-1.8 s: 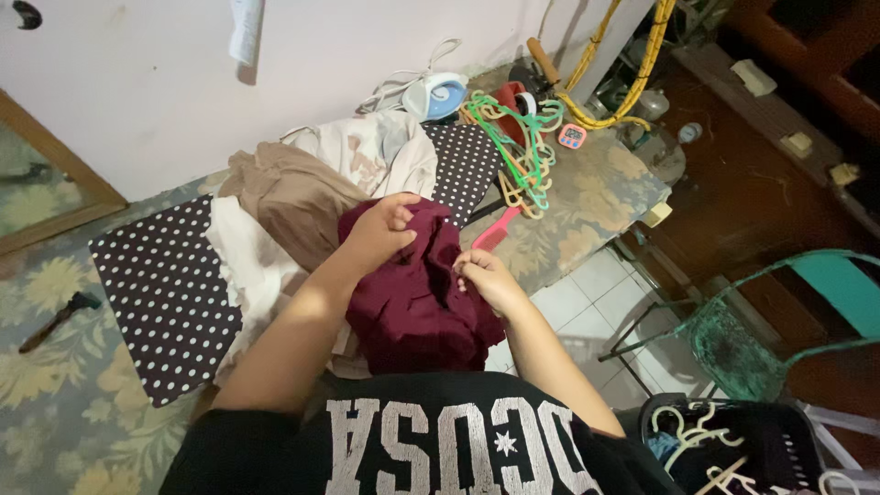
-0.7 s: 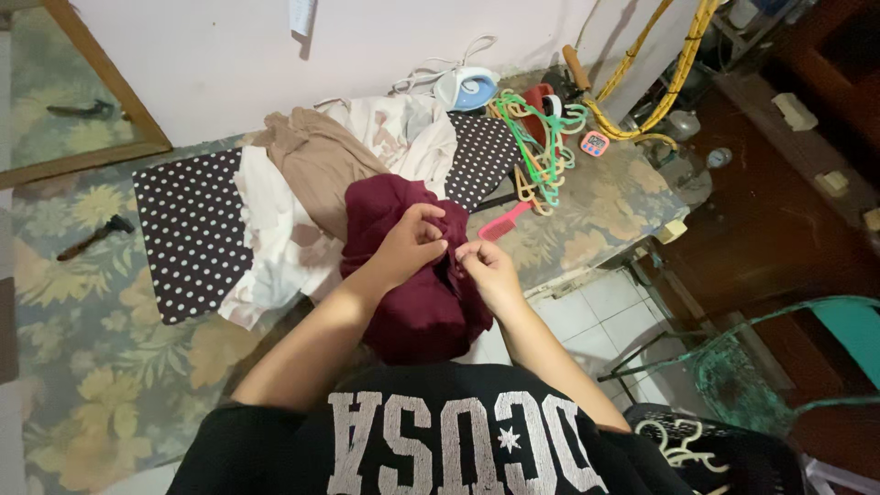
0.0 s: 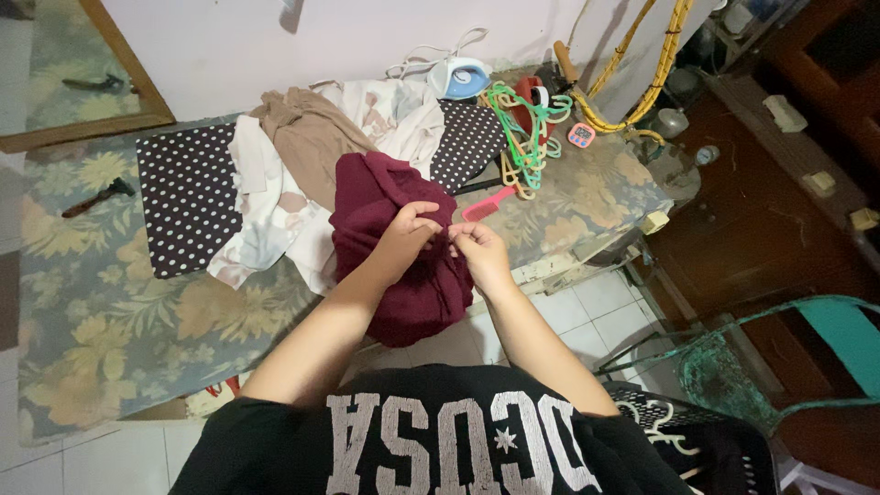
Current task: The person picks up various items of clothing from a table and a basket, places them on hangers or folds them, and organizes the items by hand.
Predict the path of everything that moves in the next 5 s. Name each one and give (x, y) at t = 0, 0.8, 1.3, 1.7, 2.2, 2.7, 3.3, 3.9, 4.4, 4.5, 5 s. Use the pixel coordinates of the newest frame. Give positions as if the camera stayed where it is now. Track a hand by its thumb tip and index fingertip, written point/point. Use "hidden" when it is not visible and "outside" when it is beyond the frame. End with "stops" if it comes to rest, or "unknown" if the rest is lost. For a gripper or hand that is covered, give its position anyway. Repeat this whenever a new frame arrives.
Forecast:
maroon shirt: (401, 254) (386, 249) (392, 249) (403, 258) (390, 258) (382, 248) (392, 249) stops
left hand: (434, 227)/(436, 208) (443, 244)/(440, 211) (450, 232)/(443, 228) (431, 227)/(435, 232) (347, 217)/(345, 205) (331, 226)/(315, 216) (337, 244)/(327, 244) (408, 256)/(401, 249) (412, 257)/(411, 255) (412, 257)/(410, 254) (411, 265)/(404, 263)
right hand: (456, 234)/(451, 231) (451, 233)/(448, 217) (460, 221)/(457, 200) (477, 189)/(479, 168) (398, 182)/(397, 170) (383, 233)/(387, 229) (391, 241)/(394, 240) (417, 249)/(415, 254) (426, 253)/(421, 254) (424, 255)/(421, 256) (417, 255)/(416, 256)

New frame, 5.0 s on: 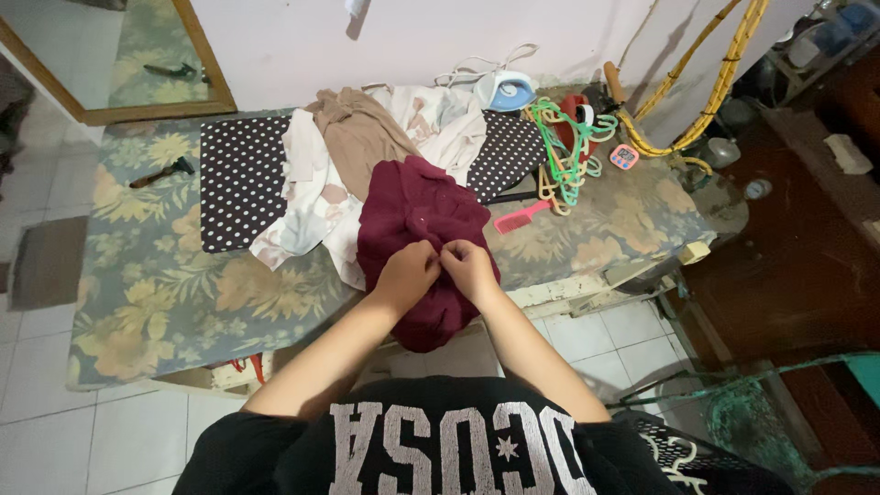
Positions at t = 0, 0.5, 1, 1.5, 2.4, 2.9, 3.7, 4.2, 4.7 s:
maroon shirt: (425, 241) (426, 242) (428, 238) (449, 151) (357, 151) stops
left hand: (437, 261)/(431, 258) (412, 235)/(421, 245) (438, 254)/(454, 240) (364, 179)/(360, 160) (505, 193)/(509, 197) (625, 352)/(632, 354) (575, 350)/(578, 350) (598, 373)/(602, 375) (689, 479)/(698, 465)
right hand: (444, 253)/(443, 253) (426, 280)/(422, 281) (437, 246)/(448, 223) (493, 56)/(491, 34) (630, 321)/(627, 314) outside outside outside outside

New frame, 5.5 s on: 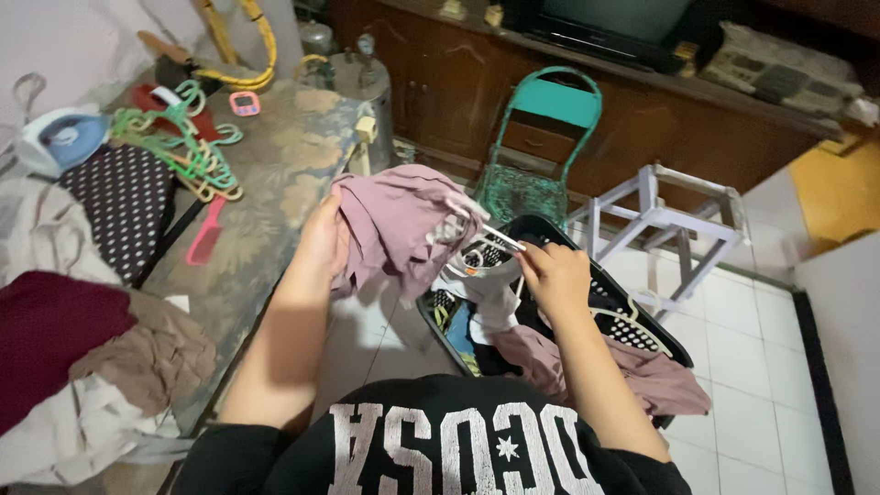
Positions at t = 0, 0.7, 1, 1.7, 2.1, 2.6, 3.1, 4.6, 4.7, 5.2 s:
small mauve garment: (399, 227) (394, 240) (347, 261) (428, 281) (377, 268) (350, 271) (251, 249) hidden hidden hidden
white tank top: (492, 296) (472, 300) (469, 294) (442, 286) (442, 286) (442, 286) hidden (477, 292) (485, 293) (495, 289)
pale pink plastic hanger: (484, 231) (472, 216) (498, 243) (501, 261) (501, 261) (501, 261) (501, 261) (501, 266) (499, 263) (525, 268)
left hand: (336, 187)/(361, 182) (332, 209)/(355, 202) (318, 218)/(332, 210) (410, 246)/(428, 214) (321, 230)/(326, 203) (351, 275)/(309, 227) (164, 303)/(162, 307) (338, 239)/(350, 236) (347, 243)/(358, 239) (334, 266)/(345, 261)
right hand: (517, 257)/(524, 250) (508, 255)/(507, 248) (540, 276)/(535, 276) (398, 260)/(395, 242) (395, 287)/(398, 284) (334, 246)/(329, 235) (295, 166)/(295, 153) (524, 289)/(520, 293) (521, 301)/(522, 298) (535, 302)/(537, 304)

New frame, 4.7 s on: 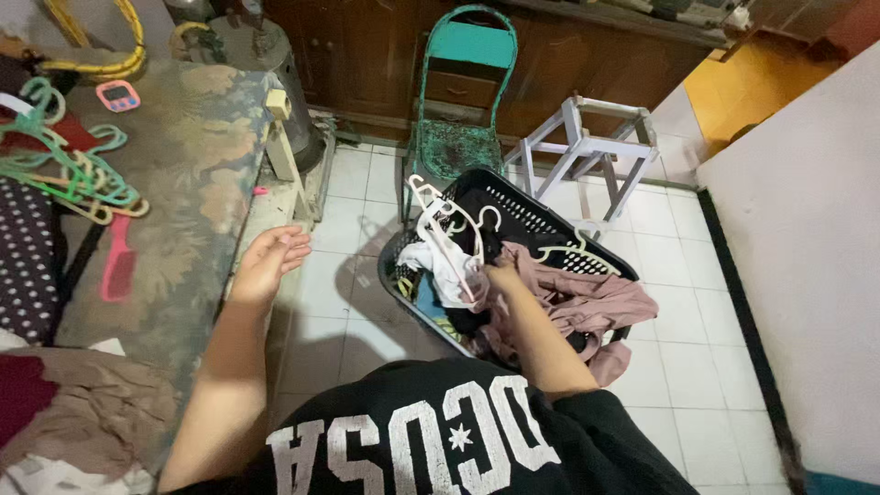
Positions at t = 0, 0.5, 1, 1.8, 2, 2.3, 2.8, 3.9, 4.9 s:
white tank top: (443, 264) (452, 259) (497, 215) (373, 247) (294, 270) (251, 308) (157, 320) (208, 313) outside
pale pink plastic hanger: (451, 231) (477, 231) (489, 122) (520, 84) (451, 80) (282, 173) (203, 211) (319, 182) (160, 239)
left hand: (286, 238)/(297, 232) (277, 267)/(288, 259) (429, 270)/(393, 217) (265, 240)/(268, 226) (199, 265)/(203, 248) (161, 288)/(157, 267) (160, 248)/(171, 248) (242, 245)/(253, 224) (12, 278)/(60, 269)
right hand: (478, 263)/(478, 260) (491, 262)/(494, 264) (533, 188)/(519, 184) (546, 164)/(541, 168) (487, 151)/(487, 148) (371, 200)/(367, 186) (304, 225)/(297, 210) (291, 206)/(294, 196) (234, 186)/(225, 167)

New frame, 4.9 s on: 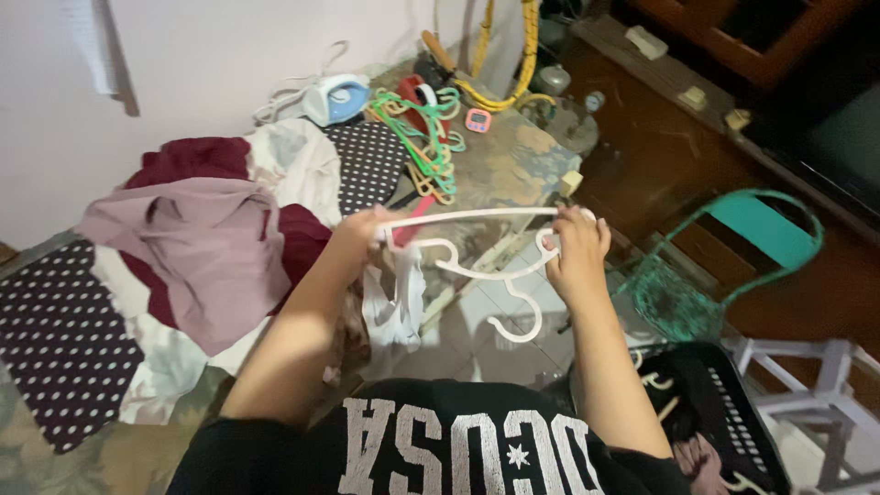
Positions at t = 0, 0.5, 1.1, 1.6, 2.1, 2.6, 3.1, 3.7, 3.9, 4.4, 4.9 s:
white tank top: (392, 296) (341, 288) (303, 259) (306, 241) (287, 233) (307, 244) (351, 277) (470, 323) (494, 386) (553, 398) (352, 299)
pale pink plastic hanger: (488, 250) (386, 212) (458, 162) (429, 112) (411, 108) (413, 132) stops
left hand: (387, 216)/(406, 225) (326, 209)/(341, 214) (246, 195)/(257, 191) (234, 220)/(240, 212) (171, 233)/(221, 212) (133, 178)/(210, 146) (286, 190)/(294, 184) (456, 324)/(467, 329) (472, 308)/(503, 317) (527, 426)/(505, 348) (336, 256)/(303, 229)
right hand: (547, 242)/(553, 226) (450, 231)/(452, 225) (482, 214)/(482, 195) (454, 146)/(450, 138) (416, 138)/(420, 130) (360, 225)/(359, 225) (459, 207)/(450, 213) (560, 250)/(556, 236) (533, 361)/(551, 308) (563, 393)/(561, 366) (529, 350)/(524, 331)

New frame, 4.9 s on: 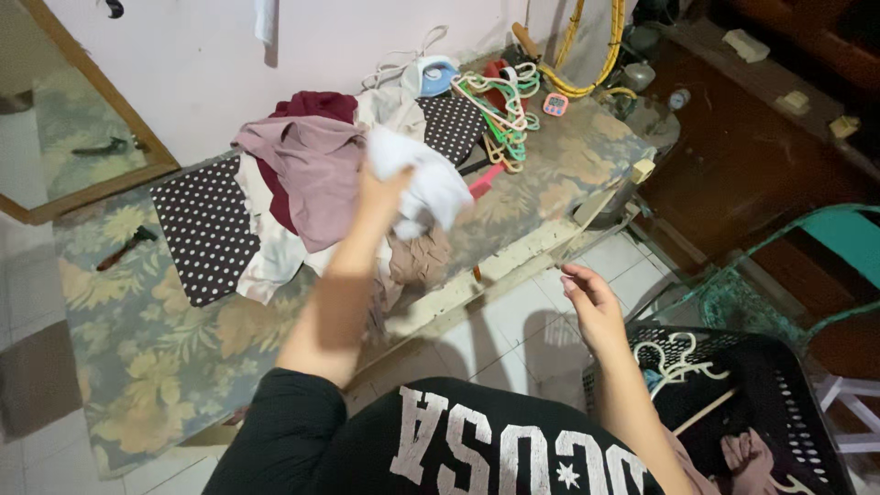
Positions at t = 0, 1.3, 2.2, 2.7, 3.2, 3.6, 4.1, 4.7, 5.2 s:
white tank top: (419, 182) hidden hidden hidden hidden (327, 155) stops
dusty pink shirt with dark trim: (736, 465) outside outside outside outside outside (614, 341) outside (239, 89)
pale yellow plastic hanger: outside outside outside outside outside (746, 370) (540, 220) (386, 90) (159, 28)
left hand: (410, 171)/(387, 148) (647, 343)/(648, 344) (586, 310)/(588, 312) outside/(750, 409) (749, 471)/(764, 465) (644, 293)/(642, 232) (434, 241)/(449, 225) (306, 162)/(302, 152) (171, 85)/(171, 87)
right hand: (568, 285)/(566, 269) outside outside outside outside outside (644, 273)/(673, 257) (611, 35)/(618, 38) (395, 138)/(399, 130)

